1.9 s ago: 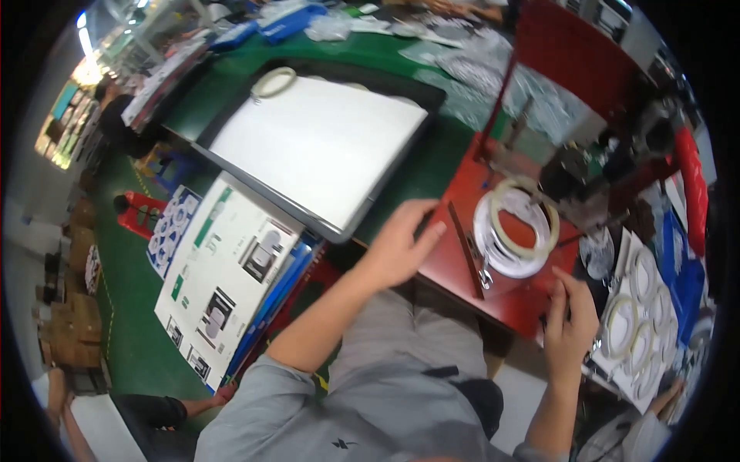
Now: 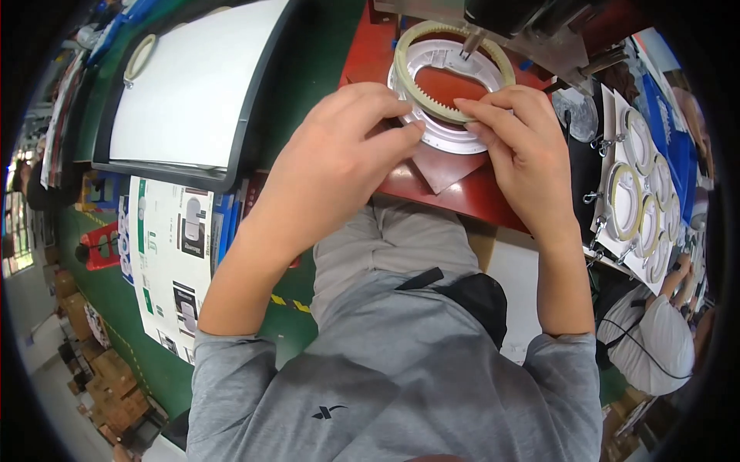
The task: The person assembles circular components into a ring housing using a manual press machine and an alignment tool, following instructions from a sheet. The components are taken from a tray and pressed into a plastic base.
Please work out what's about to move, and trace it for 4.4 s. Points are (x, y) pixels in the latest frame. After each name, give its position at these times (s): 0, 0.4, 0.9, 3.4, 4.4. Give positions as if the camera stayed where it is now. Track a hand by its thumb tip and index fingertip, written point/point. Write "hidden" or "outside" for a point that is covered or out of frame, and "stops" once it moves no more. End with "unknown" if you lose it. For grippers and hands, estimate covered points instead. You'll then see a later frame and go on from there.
cream toothed ring with metal clasp: (453, 72) (463, 79) (455, 92) (421, 77) (655, 208)
white plastic ring base: (446, 96) (446, 96) (450, 99) (437, 84) (660, 215)
left hand: (400, 148)/(414, 128) (399, 146)/(412, 123) (402, 143)/(400, 113) (398, 58)/(382, 56) (544, 268)/(553, 250)
right hand: (479, 130)/(469, 107) (481, 140)/(470, 116) (461, 144)/(452, 122) unknown

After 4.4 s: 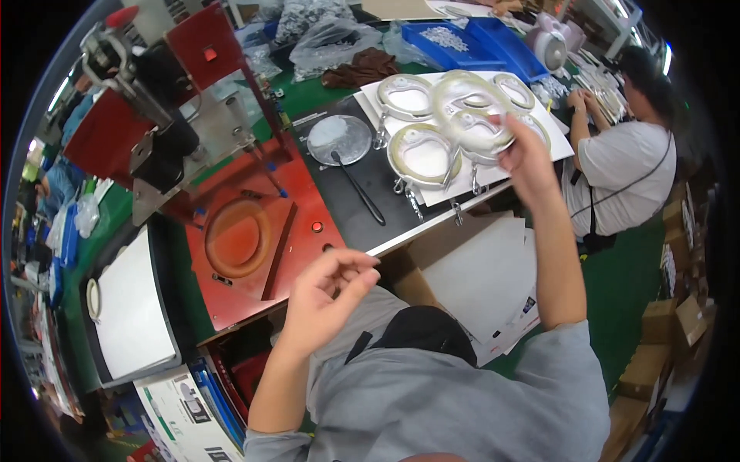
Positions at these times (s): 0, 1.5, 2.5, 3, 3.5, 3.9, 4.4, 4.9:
white sheet with green and black print: (183, 418) (183, 418) (171, 447) (148, 433) (493, 258) (524, 294) (523, 292) (509, 301)
white plastic ring base: hidden hidden hidden hidden (183, 400) (182, 399) (167, 336) (229, 234)
left hand: (369, 278)/(368, 260) (189, 338)/(165, 293) outside unknown
right hand: (507, 118)/(486, 121) (318, 363)/(314, 364) (262, 390)/(230, 375) (240, 327)/(218, 318) (591, 300)/(588, 289) (576, 331)/(574, 328) (556, 303)/(556, 288) (554, 315)/(554, 303)

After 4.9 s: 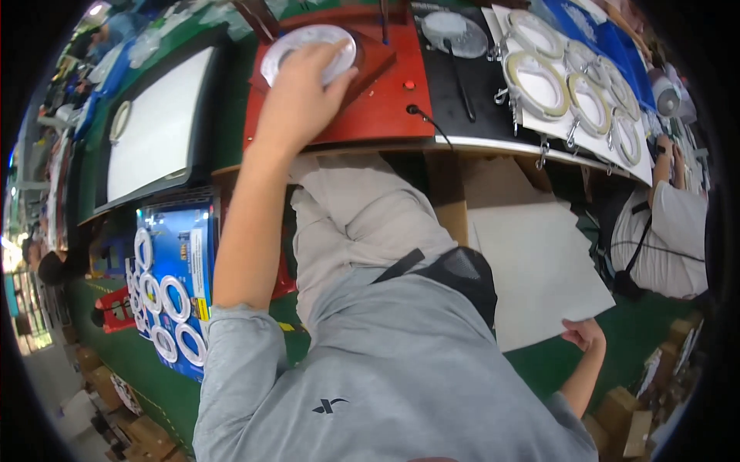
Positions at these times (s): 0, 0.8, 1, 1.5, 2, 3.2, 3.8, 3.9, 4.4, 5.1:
white sheet with green and black print: (541, 275) (416, 162) stops
cream toothed ring with metal clasp: (120, 120) (120, 120) (120, 120) (120, 120) (120, 130) (237, 157) (316, 140) (320, 136) (320, 128) (320, 129)
black grease brush: (459, 81) (459, 81) (459, 81) (459, 81) (459, 81) (459, 81) (459, 81) (459, 81) (459, 81) (457, 33)
left hand: (347, 71)/(340, 47) (322, 98)/(324, 62) (317, 109)/(319, 72) (143, 116)/(130, 108) (121, 139)/(112, 145) (230, 175)/(198, 156) (289, 189)/(291, 159) (290, 187)/(291, 157) (275, 163)/(278, 141) (276, 154)/(281, 134)
right hand: (563, 320)/(567, 310) (493, 217)/(493, 223) (381, 234)/(383, 234) (312, 250)/(313, 250) (314, 250)/(317, 250) (243, 148)/(246, 148) (314, 133)/(313, 67) (315, 125)/(324, 57) (444, 58)/(446, 47) (471, 47)/(478, 51)

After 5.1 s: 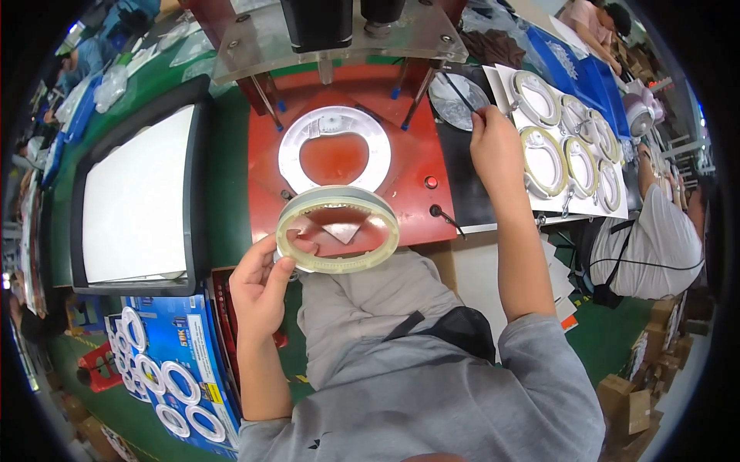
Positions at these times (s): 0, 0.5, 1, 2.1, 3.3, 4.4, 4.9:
cream toothed ring with metal clasp: (338, 229) (336, 259) (368, 251) (392, 299) (358, 176) (323, 155) (338, 130)
black grease brush: (465, 100) (499, 115) (455, 187) (474, 295) (474, 158) stops
left hand: (290, 256)/(290, 230) (271, 270)/(270, 241) (284, 245)/(296, 209) (344, 313)/(369, 293) (301, 190)/(285, 180) (346, 187)/(334, 152) (361, 160)/(345, 131)
right hand: (478, 117)/(482, 120) (516, 139)/(515, 134) (495, 205)/(482, 182) (530, 282)/(519, 267) (332, 237)/(334, 201) unknown

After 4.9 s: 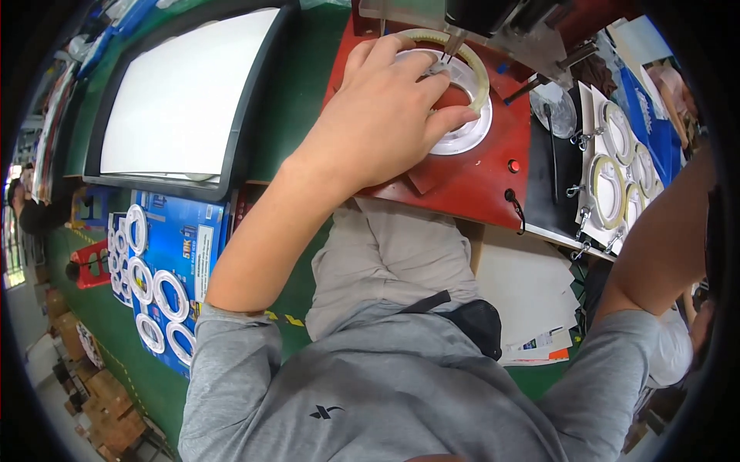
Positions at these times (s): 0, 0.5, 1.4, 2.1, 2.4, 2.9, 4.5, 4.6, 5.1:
cream toothed ring with metal clasp: (437, 79) (407, 78) (431, 77) (432, 78) (438, 80) (441, 81) (440, 97) stops
left hand: (458, 115)/(448, 82) (422, 105)/(417, 74) (327, 122)/(321, 103) (417, 136)/(421, 126) (401, 136)/(406, 126) (388, 132)/(390, 122) (379, 134)/(381, 111) (382, 123)/(379, 104) (394, 95)/(402, 76)

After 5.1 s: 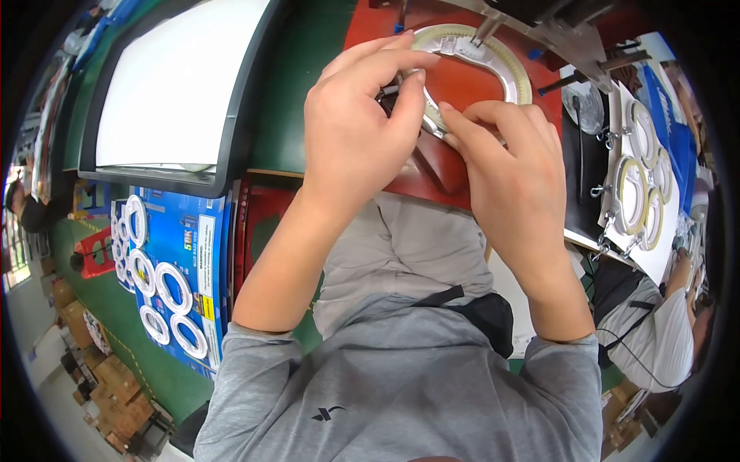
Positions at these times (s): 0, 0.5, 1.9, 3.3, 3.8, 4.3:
white plastic ring base: (465, 85) (458, 91) (438, 171) hidden hidden hidden
cream toothed ring with metal clasp: (468, 81) (461, 89) (426, 163) hidden hidden hidden
white sheet with tan printed underside: (173, 87) (173, 87) (173, 87) (164, 84) (114, 77) outside
left hand: (415, 77)/(425, 56) (415, 76)/(424, 61) (372, 226)/(378, 158) (209, 156)/(229, 77) (27, 226)/(28, 206) (93, 256)/(86, 253)
right hand: (467, 148)/(457, 120) (468, 85)/(496, 41) unknown

